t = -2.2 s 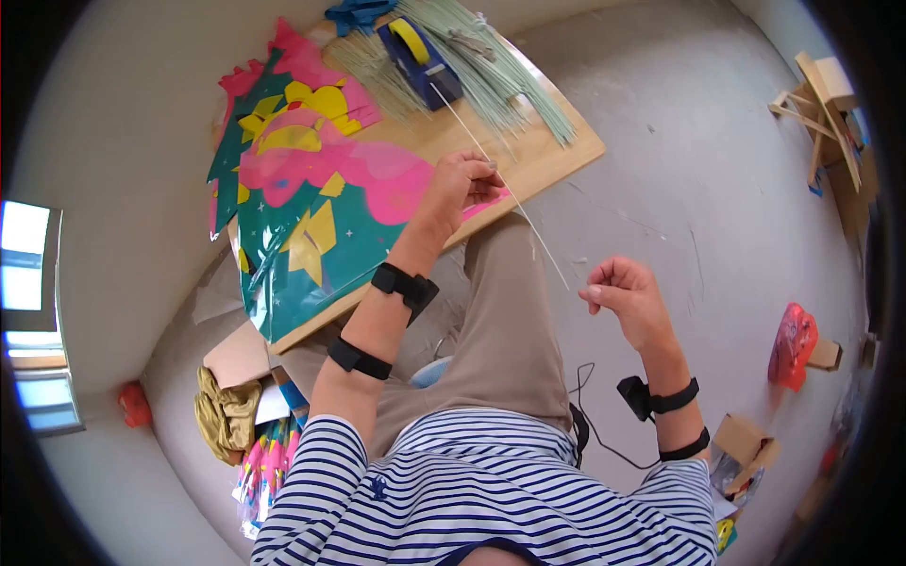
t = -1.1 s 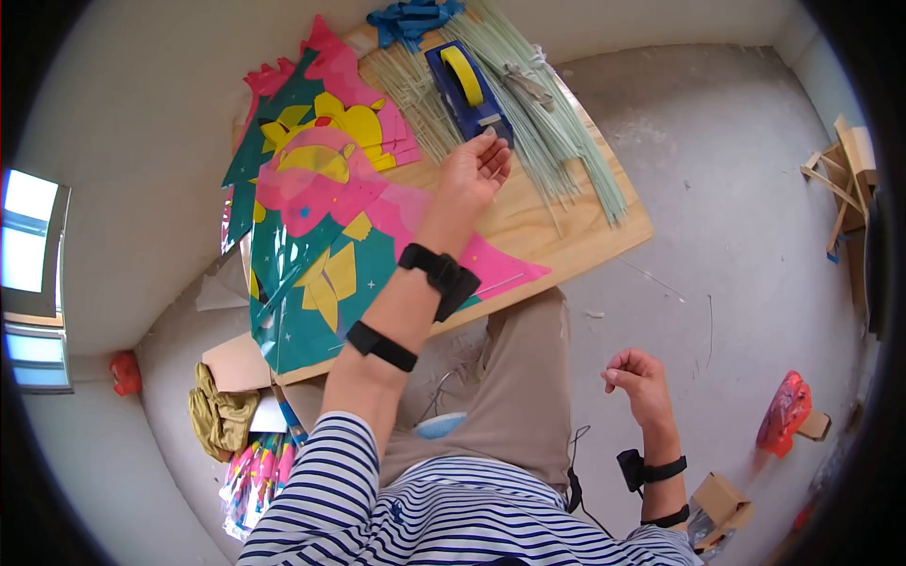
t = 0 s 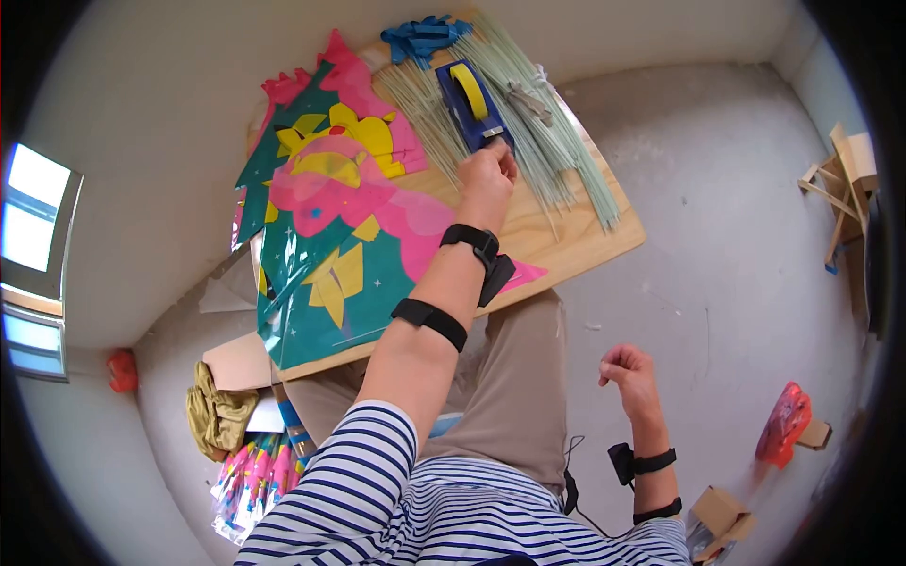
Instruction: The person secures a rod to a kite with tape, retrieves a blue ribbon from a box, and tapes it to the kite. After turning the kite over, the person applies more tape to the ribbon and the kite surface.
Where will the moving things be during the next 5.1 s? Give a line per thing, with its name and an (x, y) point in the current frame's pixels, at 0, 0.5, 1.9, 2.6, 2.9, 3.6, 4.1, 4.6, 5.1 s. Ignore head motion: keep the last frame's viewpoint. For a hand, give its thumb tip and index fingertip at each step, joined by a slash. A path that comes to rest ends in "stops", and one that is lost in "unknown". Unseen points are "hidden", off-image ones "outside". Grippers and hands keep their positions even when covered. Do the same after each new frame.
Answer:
long clear tape strip: hidden (544, 253) (329, 360) (371, 334) (379, 323) (393, 325) (406, 324) (412, 318) (415, 315)
left hand: (499, 142)/(496, 145) (481, 117)/(463, 107) (229, 373)/(223, 366) (270, 354)/(265, 350) (274, 347)/(269, 342) (289, 348)/(285, 344) (316, 345)/(311, 342) stops
right hand: (602, 369)/(604, 367) (612, 372)/(615, 371) (512, 305)/(510, 296) (516, 267)/(516, 266) (517, 258)/(516, 256) (523, 255)/(524, 253) (524, 261)/(524, 259) stops

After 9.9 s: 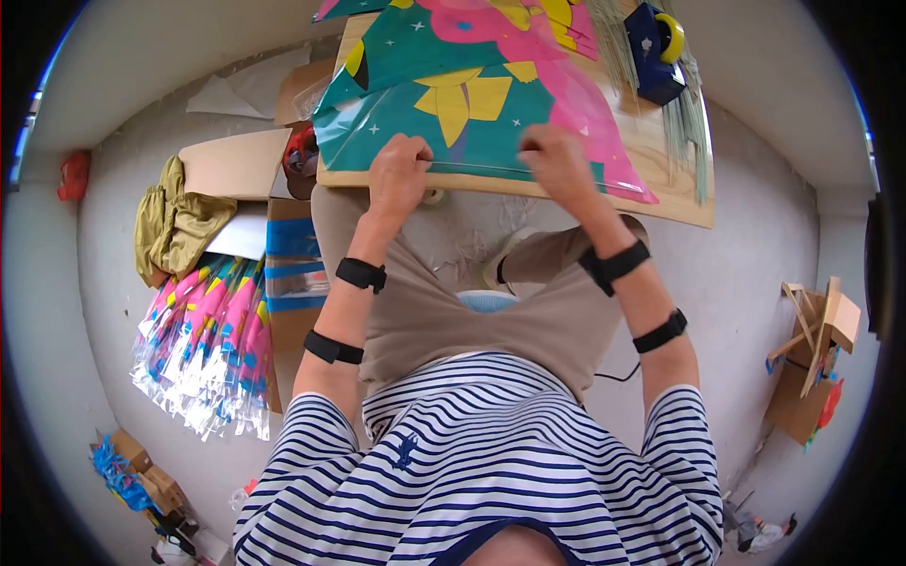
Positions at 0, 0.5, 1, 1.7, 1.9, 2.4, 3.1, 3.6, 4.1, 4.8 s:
long clear tape strip: (521, 173) (538, 177) (553, 180) (502, 168) (512, 170) (535, 175) (548, 178) (552, 181) (545, 178) (545, 178)
left hand: (421, 160)/(423, 153) (416, 159)/(420, 154) (421, 164)/(421, 155) (486, 165)/(486, 162) (488, 165)/(488, 164) (488, 168)/(487, 162) (490, 169)/(489, 164) (485, 170)/(483, 162) (506, 187)/(509, 144) (538, 171)/(538, 171)
right hand: (528, 154)/(528, 147) (434, 162)/(436, 155) (488, 167)/(485, 160) (529, 171)/(526, 167) (542, 172)/(541, 170) (565, 173)/(562, 172) (639, 192)/(633, 187) (654, 207)/(663, 190) (619, 225)/(651, 187) (566, 175)/(567, 174)

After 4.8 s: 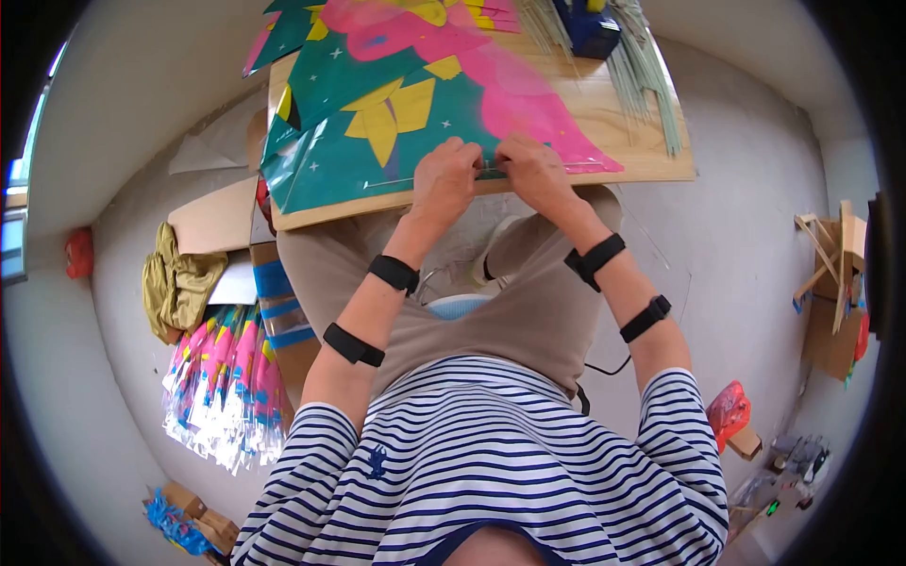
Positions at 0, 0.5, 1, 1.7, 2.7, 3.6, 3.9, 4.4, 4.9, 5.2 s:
short clear tape piece: hidden hidden hidden (613, 35) (599, 76) (459, 159) (459, 159) (461, 160) (469, 167) (473, 171)
left hand: (472, 167)/(471, 167) (344, 193)/(341, 192) (355, 226)/(350, 223) (372, 228)/(369, 224) (372, 226)/(370, 220) (454, 221)/(458, 204) (466, 220)/(468, 202) (475, 223)/(477, 201) stops
right hand: (504, 163)/(505, 162) (534, 146)/(531, 139) (609, 13)/(611, 20) (616, 36)/(615, 35) (606, 57)/(604, 61) (482, 152)/(479, 155) (483, 152)/(481, 151) (482, 150)/(479, 148) (471, 117)/(470, 114) (486, 168)/(484, 165)

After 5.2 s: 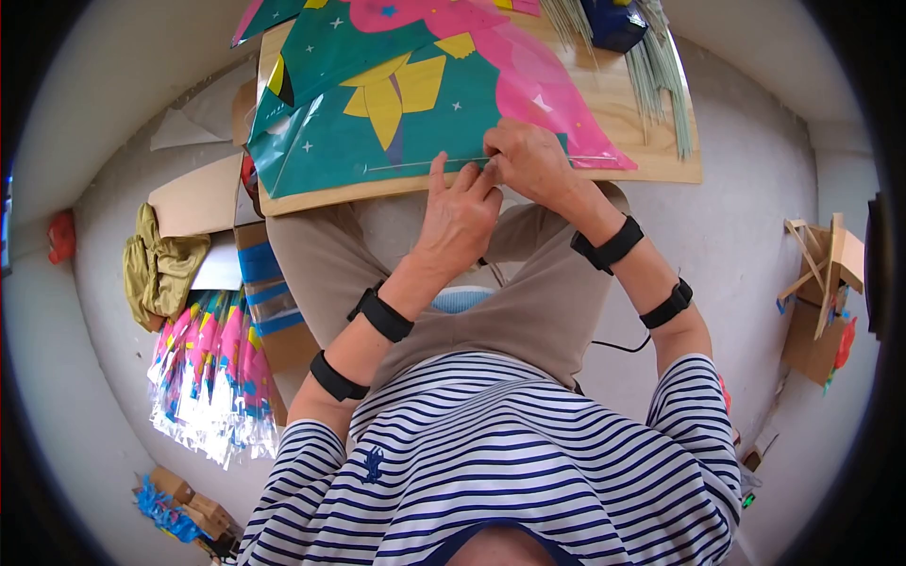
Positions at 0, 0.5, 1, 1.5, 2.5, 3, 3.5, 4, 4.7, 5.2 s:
short clear tape piece: hidden hidden hidden hidden (636, 35) (601, 80) (506, 144) (499, 150) stops
left hand: (486, 211)/(490, 200) (485, 217)/(488, 204) (491, 241)/(491, 220) (482, 246)/(484, 225) (484, 249)/(486, 230) (475, 244)/(479, 226) (505, 238)/(505, 220) (510, 235)/(510, 217) (508, 224)/(510, 205) (515, 224)/(518, 200)
right hand: (500, 158)/(499, 155) (493, 152)/(490, 146) (620, 37)/(621, 37) (637, 11)/(636, 15) (638, 35)/(637, 42) (599, 67)/(598, 66) (523, 139)/(523, 137) (514, 142)/(512, 140) (513, 143)/(509, 139) (513, 130)/(511, 119)

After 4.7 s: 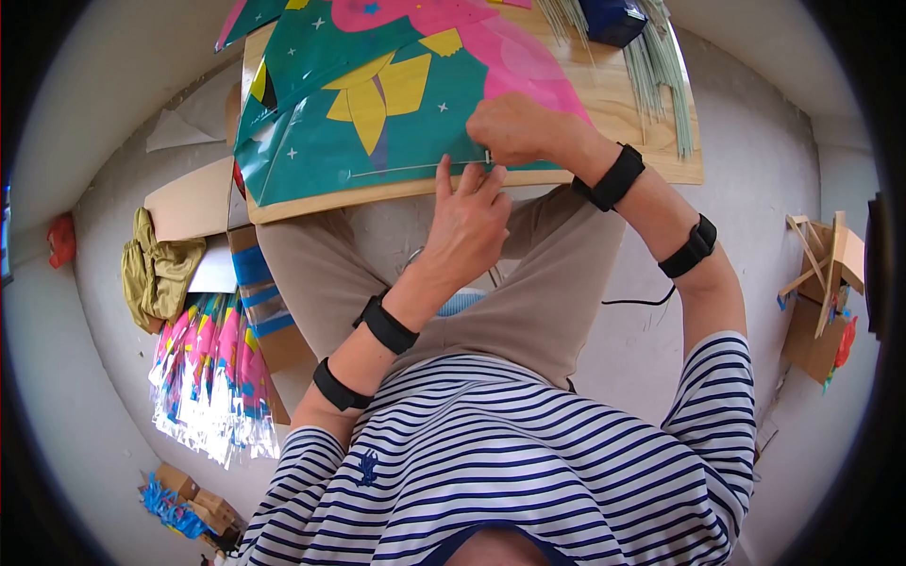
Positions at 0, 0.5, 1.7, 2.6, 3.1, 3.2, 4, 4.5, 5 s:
teal and pink Pikachu kite: (425, 71) (425, 71) (425, 71) (425, 71) (409, 78) (397, 72) (389, 48) (415, 54) (421, 87)
left hand: (496, 231)/(498, 211) (503, 231)/(506, 206) (494, 236)/(492, 220) (354, 237)/(340, 205) (339, 290)/(325, 275) (333, 281)/(316, 262) (205, 200)/(212, 179) (232, 131)/(306, 109) (291, 184)/(270, 151)
right hand: (502, 146)/(497, 141) (501, 131)/(499, 120) (503, 157)/(504, 152) (499, 190)/(485, 163) (490, 177)/(480, 166) (482, 175)/(467, 163) outside (578, 4)/outside (591, 45)/(585, 37)

